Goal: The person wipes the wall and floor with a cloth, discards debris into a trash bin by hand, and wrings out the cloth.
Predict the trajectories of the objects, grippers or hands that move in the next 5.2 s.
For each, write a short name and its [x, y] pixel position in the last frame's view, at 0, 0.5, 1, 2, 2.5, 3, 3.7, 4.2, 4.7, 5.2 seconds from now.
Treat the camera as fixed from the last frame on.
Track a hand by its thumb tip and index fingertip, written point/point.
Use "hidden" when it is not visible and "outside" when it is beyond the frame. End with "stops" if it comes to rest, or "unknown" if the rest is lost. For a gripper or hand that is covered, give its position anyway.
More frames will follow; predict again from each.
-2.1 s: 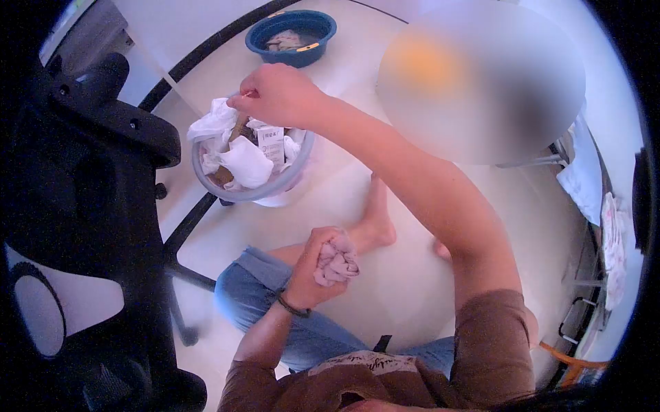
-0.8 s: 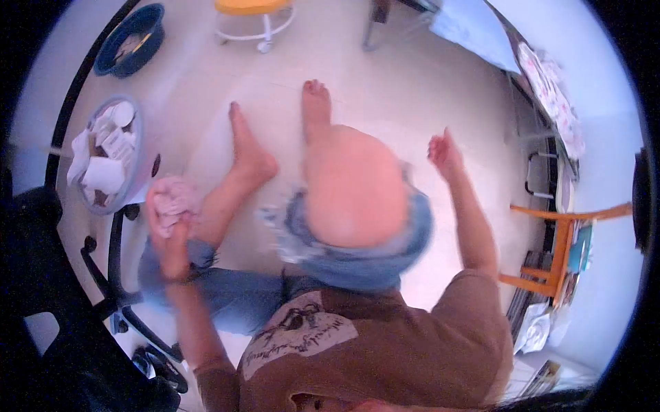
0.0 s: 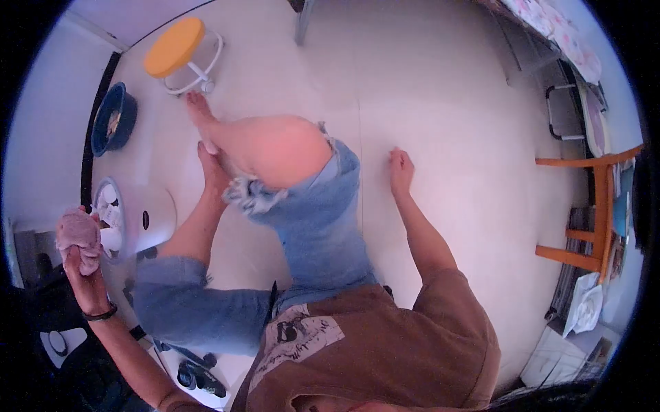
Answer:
pink cloth: [79, 239] [140, 82] [200, 10] [99, 40] [116, 54] [109, 59] [113, 71] [114, 60] [103, 78] [98, 80]
yellow rolling stool: [175, 48] [175, 48] [175, 48] [175, 48] [175, 48] [176, 54] [175, 27] stops
left hand: [70, 244]/[73, 215] [135, 74]/[144, 62] [200, 2]/[200, 5] [97, 32]/[101, 31] [112, 53]/[112, 50] [107, 53]/[110, 57] [110, 68]/[115, 64] [115, 53]/[117, 55] [102, 76]/[103, 75] [101, 80]/[97, 74]
right hand: [396, 150]/[393, 153] [413, 110]/[424, 105] [409, 99]/[420, 97] [409, 100]/[422, 101] [203, 16]/[204, 16] [163, 82]/[171, 86] [281, 11]/[286, 10] [201, 73]/[203, 67] [204, 64]/[203, 61] [194, 72]/[197, 70]

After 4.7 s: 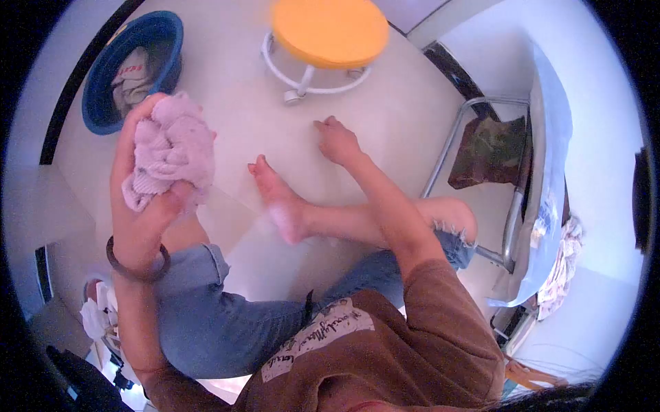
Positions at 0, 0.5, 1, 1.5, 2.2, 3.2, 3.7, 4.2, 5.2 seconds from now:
pink cloth: [170, 150] [153, 160] [125, 180] [140, 164] [119, 180] [161, 156] [163, 152] [156, 159] [142, 182]
left hand: [182, 185]/[164, 99] [173, 193]/[149, 103] [139, 193]/[116, 130] [156, 184]/[130, 120] [134, 196]/[109, 141] [175, 183]/[148, 107] [176, 180]/[150, 107] [173, 187]/[155, 113] [176, 208]/[138, 127]
right hand: [325, 140]/[323, 129] [304, 136]/[308, 135] [323, 142]/[322, 138] [299, 138]/[303, 135] [288, 112]/[292, 115] [323, 145]/[324, 141] [313, 161]/[318, 152] [320, 146]/[324, 145] [309, 152]/[311, 149]

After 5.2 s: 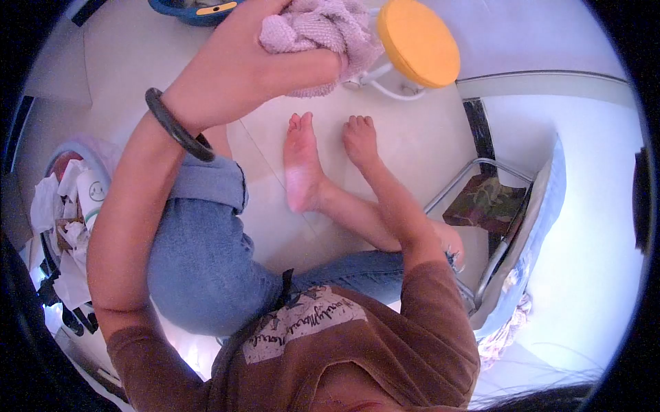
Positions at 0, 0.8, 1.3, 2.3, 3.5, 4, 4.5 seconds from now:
pink cloth: [322, 37] [302, 29] [292, 27] [286, 27] [310, 38] [307, 31] [280, 30]
left hand: [370, 84]/outside [309, 55]/outside [330, 51]/outside [312, 54]/outside [338, 71]/outside [337, 60]/outside [292, 60]/outside
right hand: [348, 134]/[350, 133] [367, 130]/[371, 131] [341, 116]/[343, 117] [376, 101]/[373, 103] [349, 105]/[351, 108] [379, 102]/[377, 104] [427, 66]/[421, 72]

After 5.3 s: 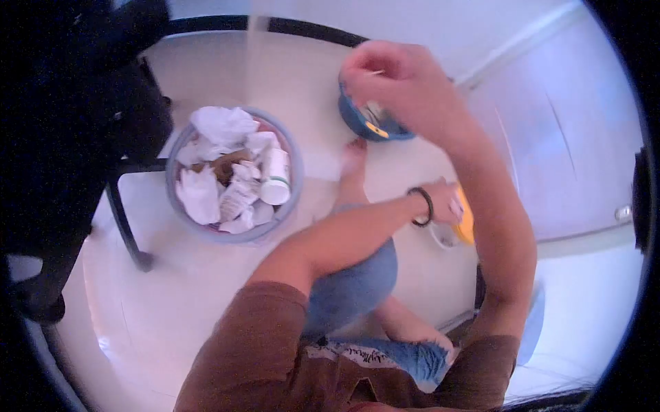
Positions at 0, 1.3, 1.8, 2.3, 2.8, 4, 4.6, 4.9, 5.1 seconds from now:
pink cloth: [455, 204] hidden [431, 173] [440, 183] [433, 179] [427, 187] hidden hidden hidden
left hand: [452, 215]/[448, 209] [430, 194]/[436, 180] [434, 184]/[438, 163] [441, 195]/[447, 174] [433, 188]/[441, 168] [426, 196]/[421, 194] [434, 193]/[427, 178] [437, 193]/[428, 170] [434, 192]/[428, 171]
right hand: [348, 75]/[346, 77] [355, 97]/[347, 87] [409, 239]/[409, 235] [396, 238]/[396, 236] [402, 235]/[403, 236] [423, 91]/[412, 95] [205, 124]/[206, 128] [209, 128]/[209, 121] [219, 114]/[217, 109]

